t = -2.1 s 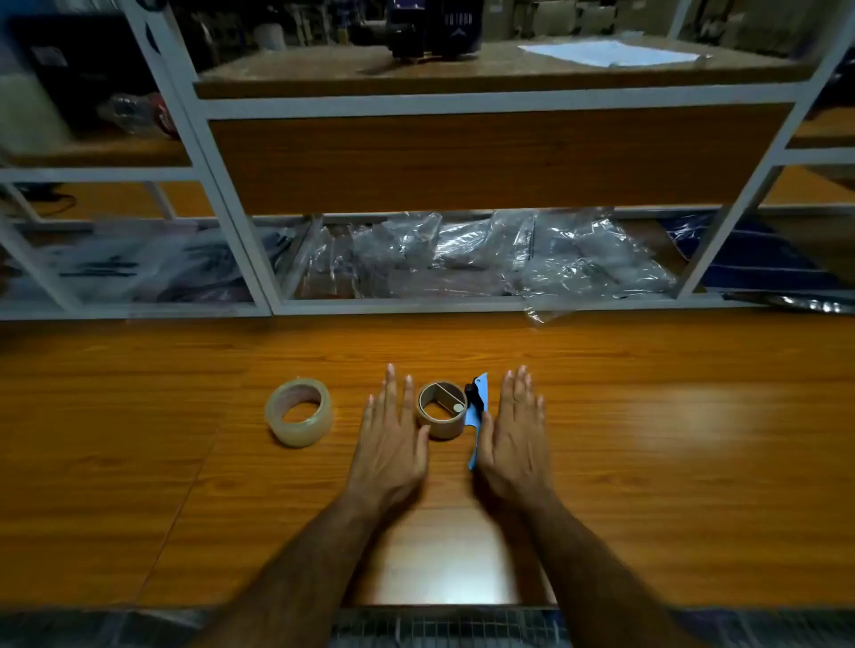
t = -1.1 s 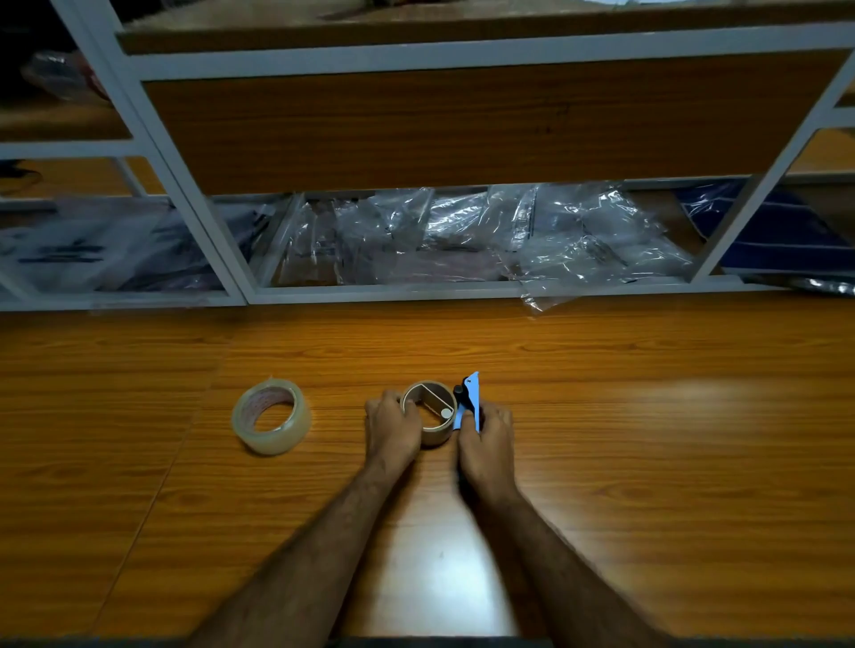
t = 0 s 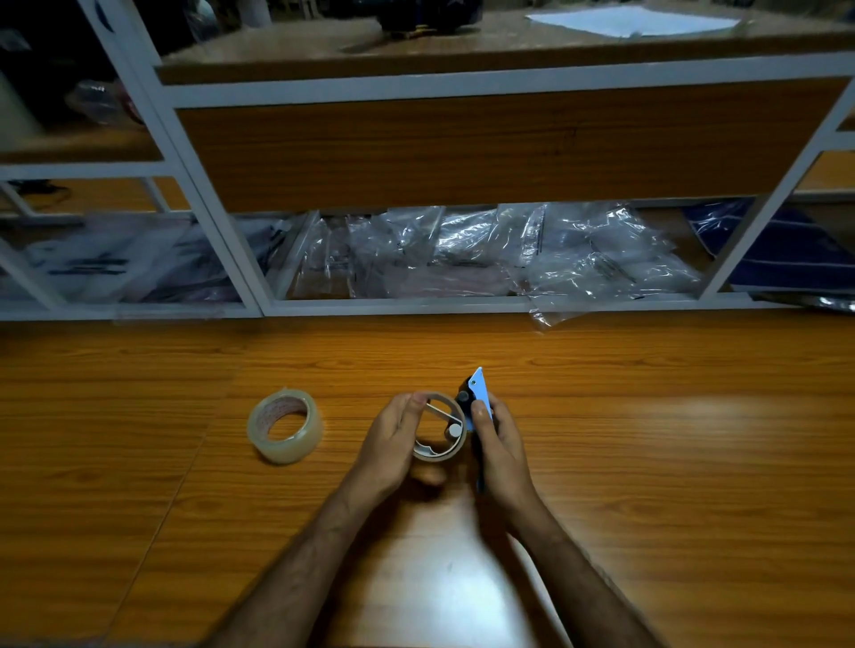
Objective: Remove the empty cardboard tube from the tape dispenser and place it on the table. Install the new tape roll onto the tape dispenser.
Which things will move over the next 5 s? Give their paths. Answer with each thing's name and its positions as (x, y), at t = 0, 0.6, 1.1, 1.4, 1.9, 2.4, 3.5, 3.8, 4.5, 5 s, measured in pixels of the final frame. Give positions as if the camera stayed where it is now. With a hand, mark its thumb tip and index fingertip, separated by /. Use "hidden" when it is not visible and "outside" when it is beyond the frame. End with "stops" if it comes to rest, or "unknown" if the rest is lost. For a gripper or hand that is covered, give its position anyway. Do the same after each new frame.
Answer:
empty brown cardboard tube: (434, 426) (435, 421) (440, 423) (443, 421) (444, 421) (395, 398) (416, 391) stops
blue tape dispenser: (474, 415) (477, 407) (482, 408) (485, 409) (485, 408) (496, 416) (514, 443) (506, 440) (440, 437) (431, 438)
left hand: (422, 392)/(439, 397) (402, 400)/(412, 394) (412, 401)/(424, 395) (415, 400)/(424, 392) (411, 400)/(423, 391) (354, 378)/(378, 372) (396, 367)/(394, 376) (397, 398)/(388, 391) (274, 411)/(262, 439) (271, 414)/(250, 426)
right hand: (471, 399)/(466, 391) (483, 386)/(476, 379) (488, 393)/(485, 377) (490, 390)/(484, 380) (488, 392)/(486, 379) (505, 402)/(504, 387) (525, 428)/(519, 420) (516, 427)/(514, 417) (449, 422)/(443, 417) (438, 423)/(436, 413)

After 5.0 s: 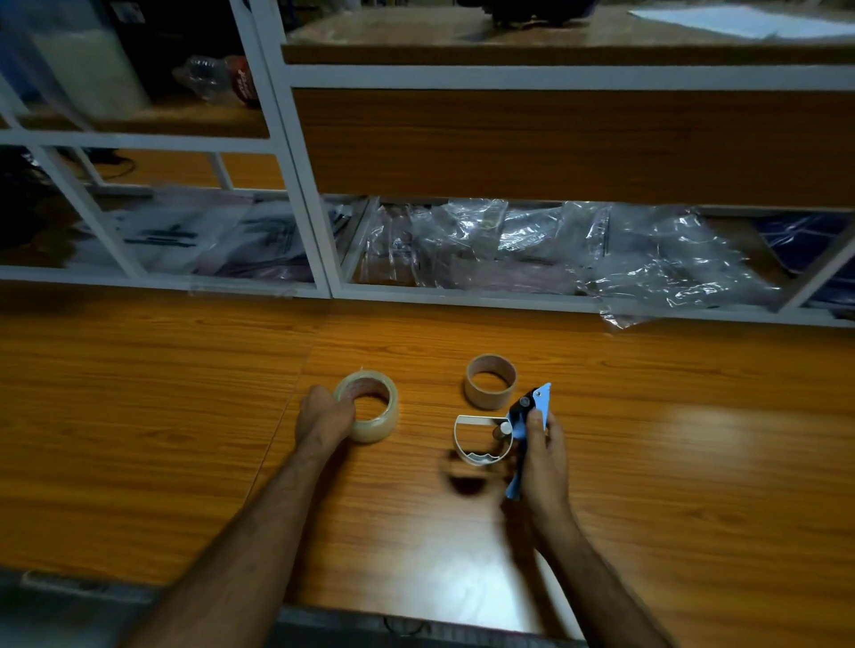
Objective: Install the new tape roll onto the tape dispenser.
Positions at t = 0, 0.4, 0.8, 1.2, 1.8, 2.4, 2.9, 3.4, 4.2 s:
blue tape dispenser: (521, 429) (511, 429) (511, 430) (504, 432) (502, 436) (498, 440) (496, 452) stops
clear tape roll: (366, 406) (376, 416) (377, 427) (421, 451) (447, 462) (452, 470) (454, 496) (448, 502) (459, 499)
left hand: (354, 393)/(330, 403) (358, 401)/(344, 384) (361, 423)/(374, 403) (406, 439)/(419, 423) (436, 450)/(447, 430) (443, 455)/(448, 431) (476, 431)/(464, 443) (454, 437)/(441, 435) (455, 429)/(449, 442)
right hand: (532, 414)/(523, 405) (522, 416)/(516, 404) (519, 420)/(524, 401) (511, 423)/(519, 399) (505, 431)/(516, 400) (495, 435)/(490, 420) (492, 449)/(486, 434) (497, 453)/(498, 432) (493, 458)/(501, 435)

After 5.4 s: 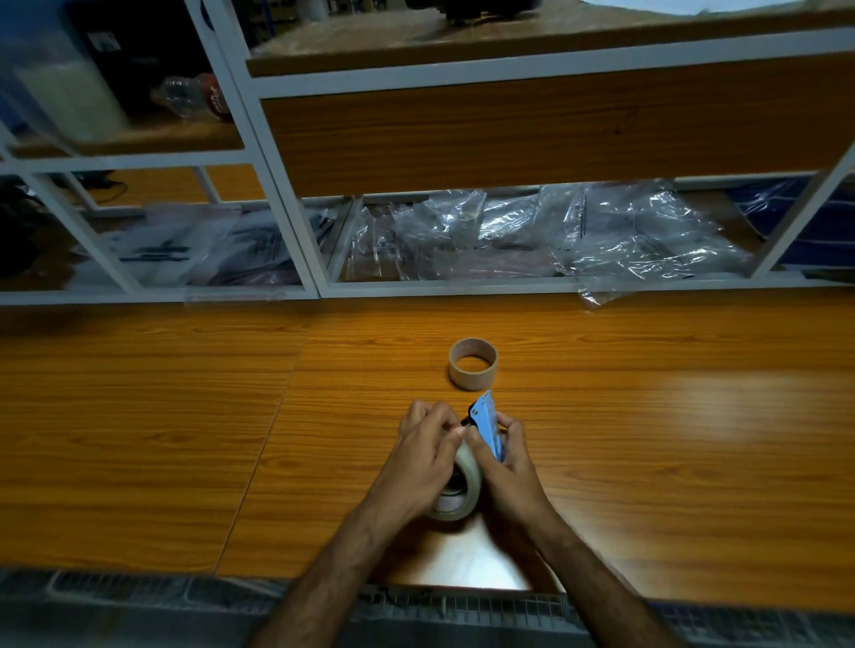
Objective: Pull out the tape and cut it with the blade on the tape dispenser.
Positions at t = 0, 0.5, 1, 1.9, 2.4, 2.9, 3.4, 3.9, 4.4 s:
left hand: (462, 428)/(460, 434) (462, 413)/(459, 432) (464, 417)/(462, 429) (450, 418)/(452, 418) (460, 413)/(461, 423) stops

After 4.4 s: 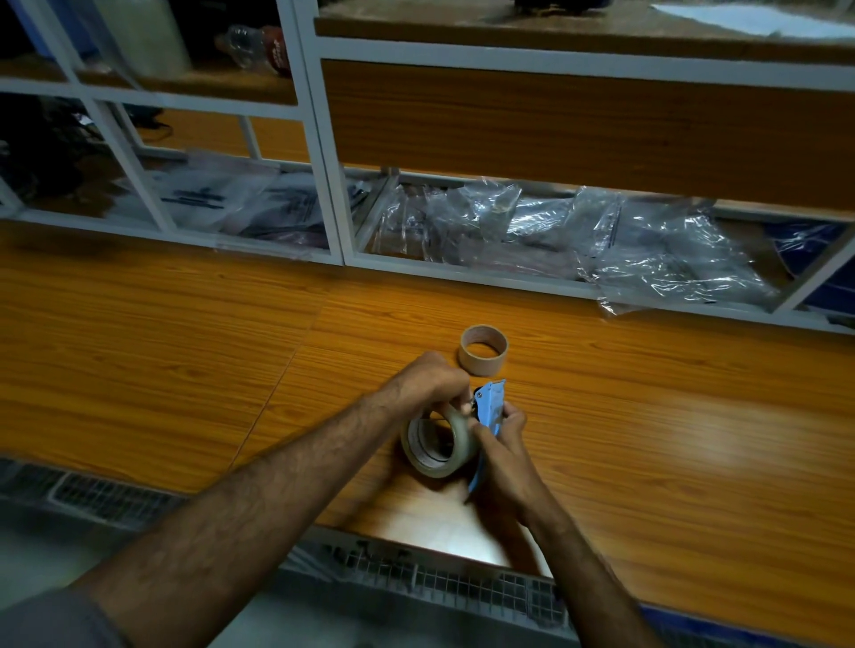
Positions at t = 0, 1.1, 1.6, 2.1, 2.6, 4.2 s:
right hand: (473, 425)/(490, 405) (461, 432)/(494, 405) (465, 430)/(495, 405) (467, 429)/(499, 403) (468, 440)/(490, 407) (488, 417)/(485, 414)

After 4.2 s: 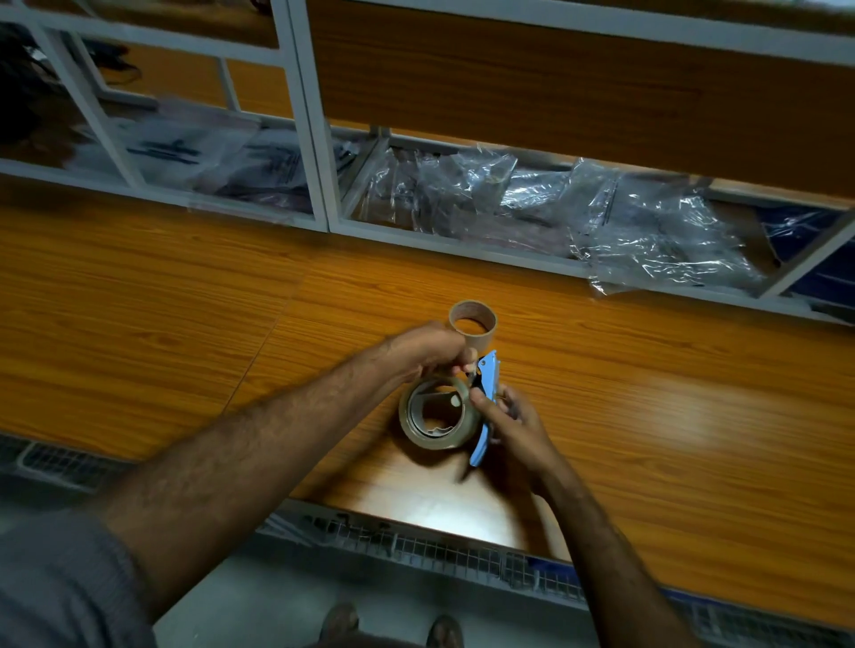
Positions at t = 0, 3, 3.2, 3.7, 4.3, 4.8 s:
clear tape roll: (437, 412) (449, 427) (445, 432) (447, 433) (445, 432) (449, 422)
left hand: (469, 359)/(471, 365) (464, 370)/(470, 376) (470, 370)/(471, 379) (472, 369)/(473, 380) (473, 372)/(473, 380) (445, 374)/(445, 383)
right hand: (474, 396)/(471, 392) (473, 403)/(493, 392) (478, 403)/(487, 399) (479, 394)/(477, 397) (473, 393)/(469, 400) (477, 385)/(462, 395)

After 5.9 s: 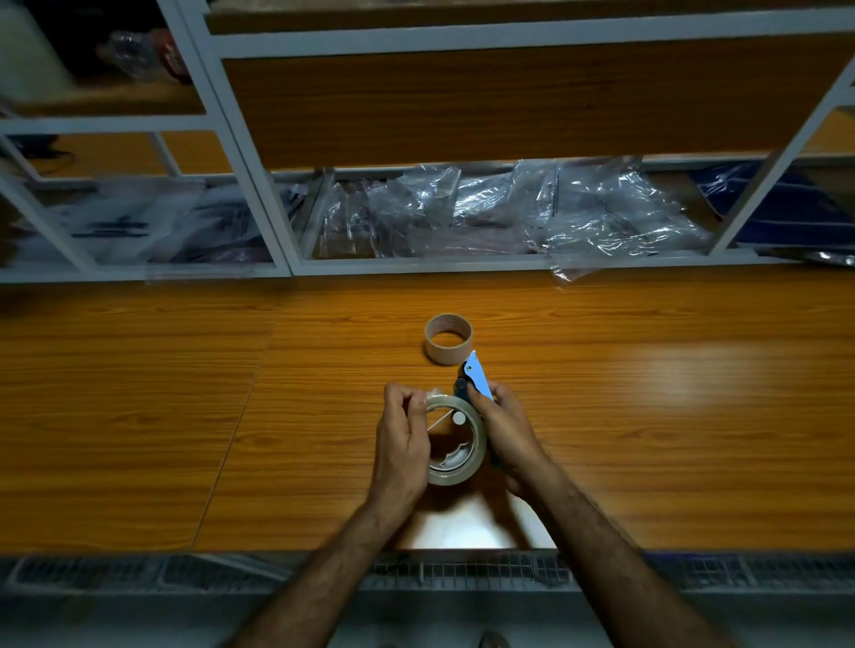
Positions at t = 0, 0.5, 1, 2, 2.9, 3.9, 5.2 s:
blue tape dispenser: (477, 389) (466, 402) (477, 408) (477, 415) (473, 422) (479, 428) (490, 431)
clear tape roll: (448, 440) (441, 459) (443, 458) (443, 471) (441, 477) (446, 480) (462, 471)
left hand: (418, 395)/(425, 404) (456, 396)/(457, 410) (451, 391)/(455, 405) (465, 426)/(462, 424) (447, 417)/(448, 416) (451, 408)/(456, 416) (457, 413)/(467, 410)
right hand: (462, 383)/(462, 389) (452, 402)/(459, 407) (464, 406)/(475, 409) (461, 420)/(477, 415) (461, 430)/(468, 425) (471, 443)/(474, 436) (469, 448)/(494, 436)

